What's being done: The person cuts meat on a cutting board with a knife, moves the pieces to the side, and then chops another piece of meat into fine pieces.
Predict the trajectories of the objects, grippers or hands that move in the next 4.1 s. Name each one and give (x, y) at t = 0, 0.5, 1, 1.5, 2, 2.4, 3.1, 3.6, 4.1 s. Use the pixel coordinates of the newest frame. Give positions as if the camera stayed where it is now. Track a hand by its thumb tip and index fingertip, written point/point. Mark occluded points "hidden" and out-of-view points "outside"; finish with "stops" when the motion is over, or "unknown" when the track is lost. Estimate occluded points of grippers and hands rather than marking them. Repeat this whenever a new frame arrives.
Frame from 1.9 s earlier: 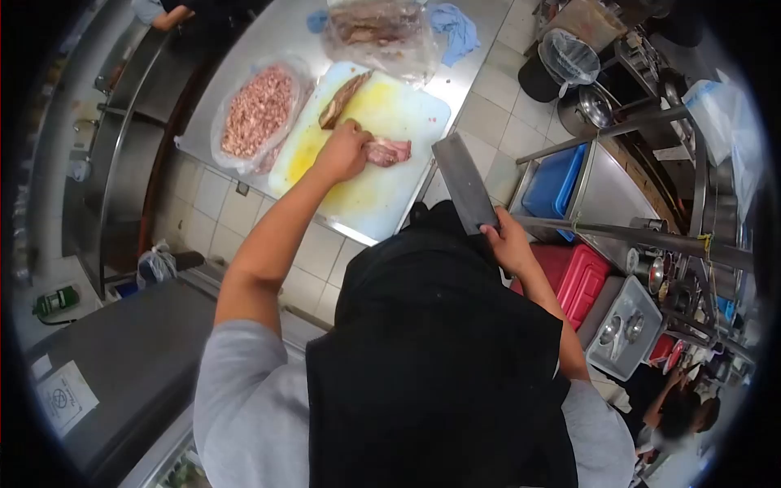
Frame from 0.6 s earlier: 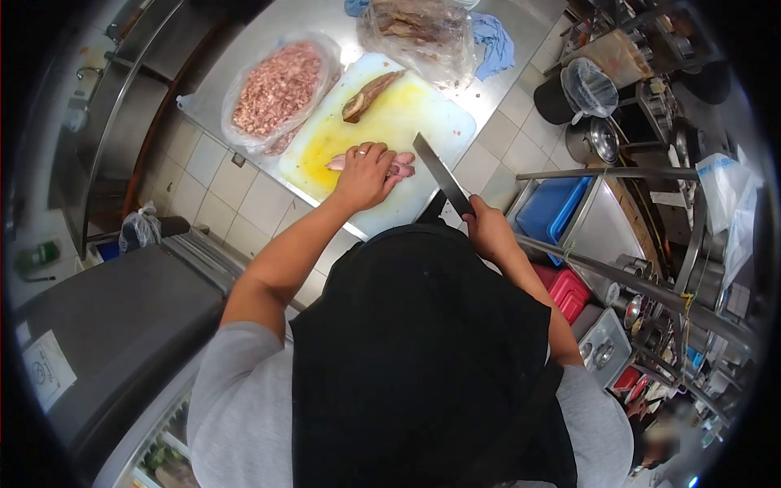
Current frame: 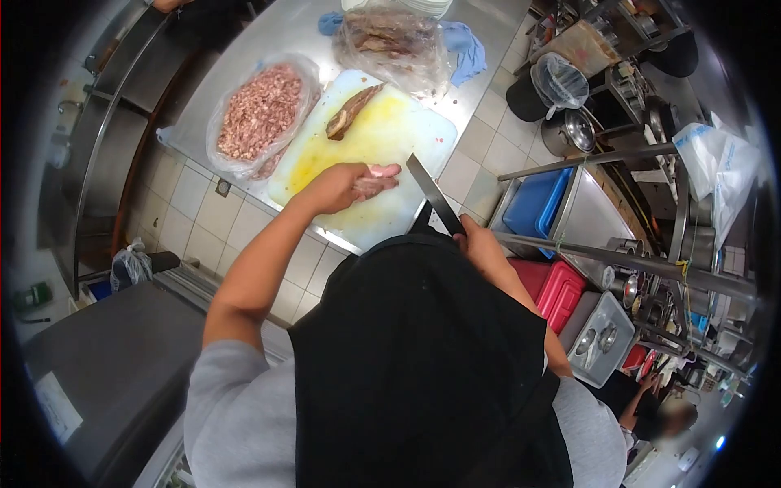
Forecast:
stack of pink meat slices: (370, 181) (371, 168) (370, 165) (371, 174) (377, 178) (373, 178) (355, 177) stops
left hand: (364, 195)/(368, 179) (364, 167)/(364, 150) (369, 161)/(364, 151) (369, 179)/(366, 170) (366, 184)/(358, 165) (362, 190)/(353, 170) (376, 199)/(371, 160) (366, 216)/(362, 174) (383, 188)/(380, 164)

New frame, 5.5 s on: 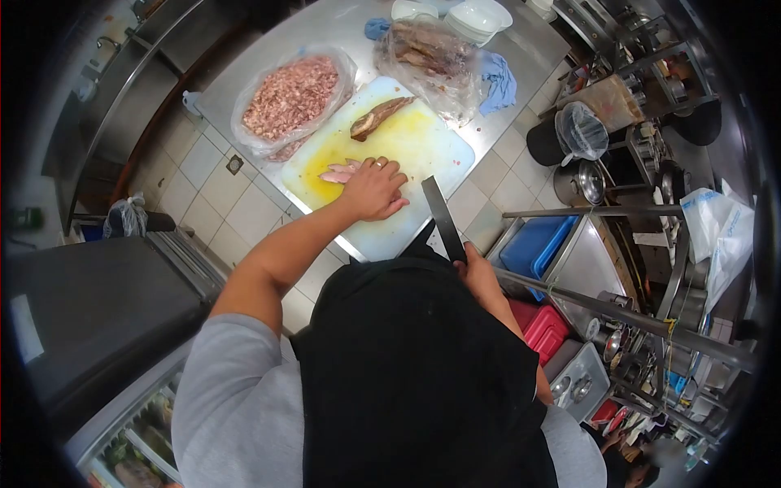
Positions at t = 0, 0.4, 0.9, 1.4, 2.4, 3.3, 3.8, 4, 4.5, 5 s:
steel cleaver: (444, 222) (444, 212) (419, 193) (397, 178) (365, 167) hidden hidden hidden hidden (374, 185)
stack of pink meat slices: (360, 177) (361, 179) (371, 191) (371, 193) (369, 190) hidden hidden hidden hidden (374, 192)
left hand: (403, 204)/(401, 181) (408, 178)/(398, 139) (381, 203)/(371, 175) (377, 195)/(376, 184) (375, 193)/(368, 178) (360, 192)/(356, 180) (357, 190)/(355, 181) (357, 191)/(354, 180) (353, 206)/(353, 195) (354, 201)/(357, 185)
right hand: (457, 262)/(462, 248) (458, 250)/(463, 241) (442, 231)/(447, 222) (438, 217)/(436, 206) (409, 192)/(405, 183) (433, 215)/(427, 206) (431, 213)/(422, 201) (404, 202)/(397, 192) (417, 213)/(410, 199) (422, 218)/(418, 206)

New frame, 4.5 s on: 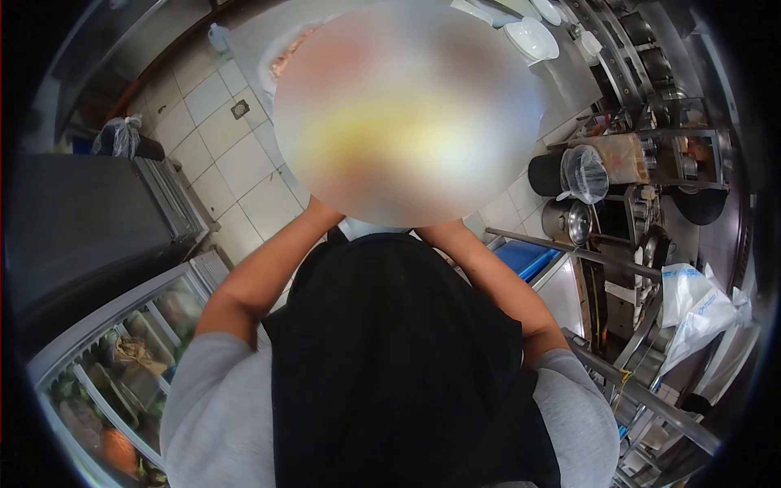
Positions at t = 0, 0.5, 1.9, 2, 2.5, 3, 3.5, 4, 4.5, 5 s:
steel cleaver: hidden (388, 169) (381, 172) (380, 172) hidden hidden hidden hidden hidden (367, 173)
left hand: (358, 183)/(362, 172) (362, 178)/(369, 164) (358, 177)/(360, 162) (357, 178)/(358, 162) (355, 170)/(355, 155) (349, 170)/(354, 156) (346, 168)/(351, 156) stops
right hand: (419, 208)/(416, 191) (425, 214)/(424, 201) (422, 219)/(418, 203) (419, 219)/(415, 202) (411, 205)/(409, 192) (401, 205)/(399, 193) (405, 211)/(402, 199) (392, 192)/(389, 181) (397, 214)/(395, 199) (402, 223)/(399, 207)

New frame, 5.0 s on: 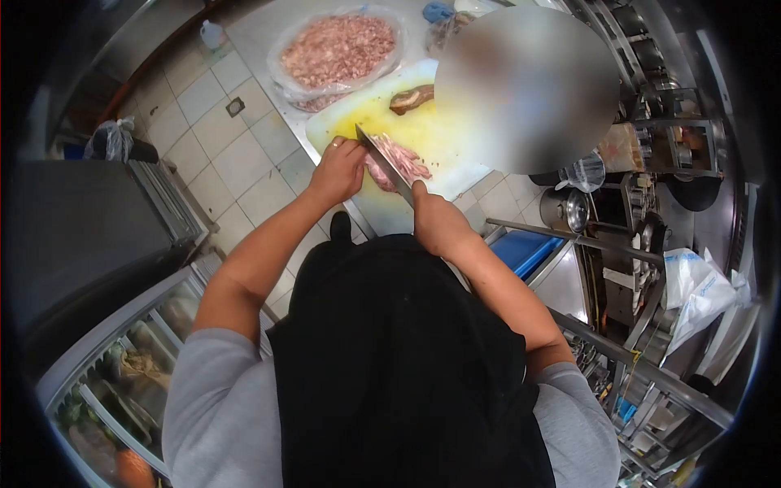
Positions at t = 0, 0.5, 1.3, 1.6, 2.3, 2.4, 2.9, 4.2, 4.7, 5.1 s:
steel cleaver: (388, 166) (383, 160) (377, 162) (369, 150) (375, 155) (379, 154) (368, 148) (401, 157) (492, 190) (482, 204)
left hand: (360, 163)/(365, 154) (357, 163)/(360, 154) (348, 163)/(358, 153) (349, 157)/(356, 150) (369, 178)/(378, 172) (365, 176)/(376, 171) (361, 175)/(373, 168) (367, 172)/(368, 169) (398, 185)/(427, 162) (419, 169)/(415, 135)
right hand: (425, 216)/(421, 200) (421, 207)/(418, 191) (413, 208)/(410, 194) (405, 191)/(402, 178) (414, 200)/(409, 187) (417, 201)/(413, 188) (409, 193)/(404, 179) (431, 193)/(434, 182) (487, 233)/(492, 230) (477, 243)/(482, 242)

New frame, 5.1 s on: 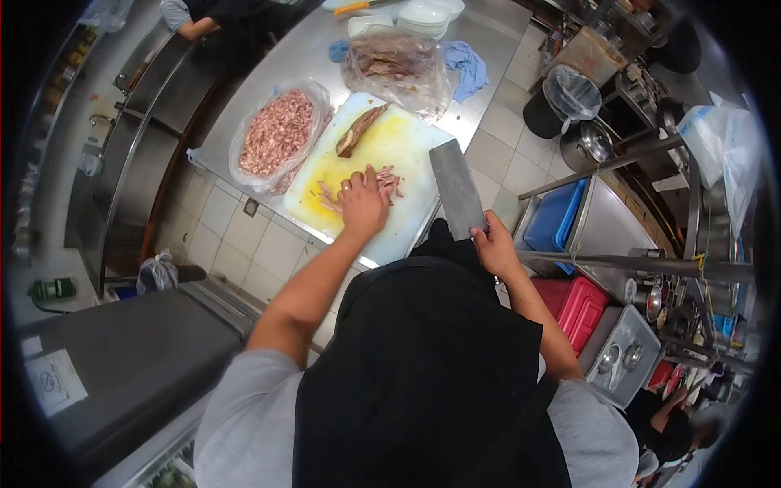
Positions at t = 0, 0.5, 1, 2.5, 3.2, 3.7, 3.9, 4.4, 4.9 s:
steel cleaver: (459, 192) (461, 177) (425, 165) (359, 178) (367, 175) (374, 170) (368, 172) (427, 164) (428, 174)
stack of pink meat slices: (364, 190) (376, 198) (386, 196) (378, 208) (376, 209) (375, 208) (373, 205) (382, 197) (383, 189)
left hand: (388, 193)/(368, 167) (378, 200)/(348, 174) (416, 208)/(374, 177) (344, 206)/(327, 201) (361, 214)/(331, 200) (400, 227)/(359, 200) (401, 222)/(361, 197) (400, 202)/(371, 180) (399, 189)/(376, 169)
right hand: (473, 231)/(478, 227) (488, 209)/(490, 200) (468, 200)/(457, 186) (427, 160)/(387, 133) (406, 168)/(397, 141) (431, 164)/(407, 147) (428, 169)/(402, 153) (463, 191)/(462, 183) (465, 202)/(463, 191)

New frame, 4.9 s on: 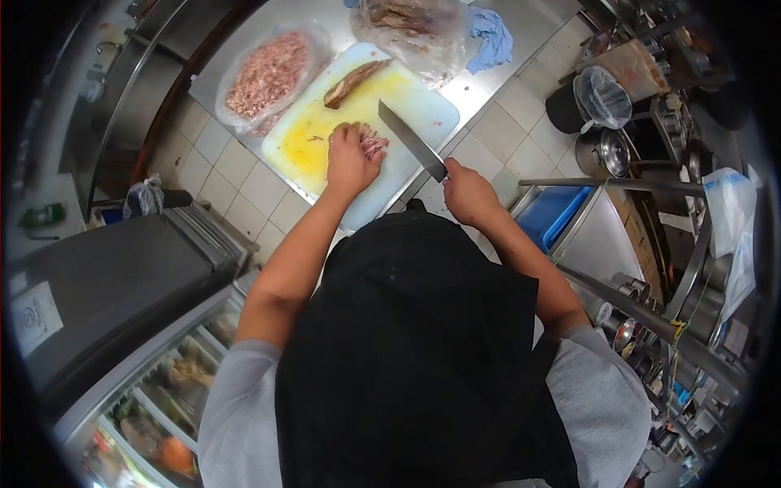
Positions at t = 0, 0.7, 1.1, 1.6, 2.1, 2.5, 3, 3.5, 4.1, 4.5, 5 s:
steel cleaver: (414, 143) (409, 147) (410, 140) (394, 141) (376, 134) (378, 137) (366, 135) (352, 129) (399, 142) (396, 151) (391, 148)
left hand: (381, 152)/(361, 126) (380, 145)/(371, 134) (382, 145)/(367, 133) (378, 143)/(373, 136) (376, 147)/(369, 138) (368, 150)/(365, 143) (365, 147)/(364, 144) (364, 152)/(360, 146) (383, 160)/(355, 143) (371, 161)/(360, 147) (373, 161)/(363, 148)
right hand: (446, 182)/(448, 169) (449, 191)/(446, 178) (454, 188)/(449, 172) (439, 185)/(434, 172) (424, 175)/(422, 164) (429, 185)/(423, 170) (416, 174)/(411, 161) (400, 167)/(397, 155) (453, 187)/(446, 168) (448, 197)/(440, 177) (450, 191)/(440, 172)

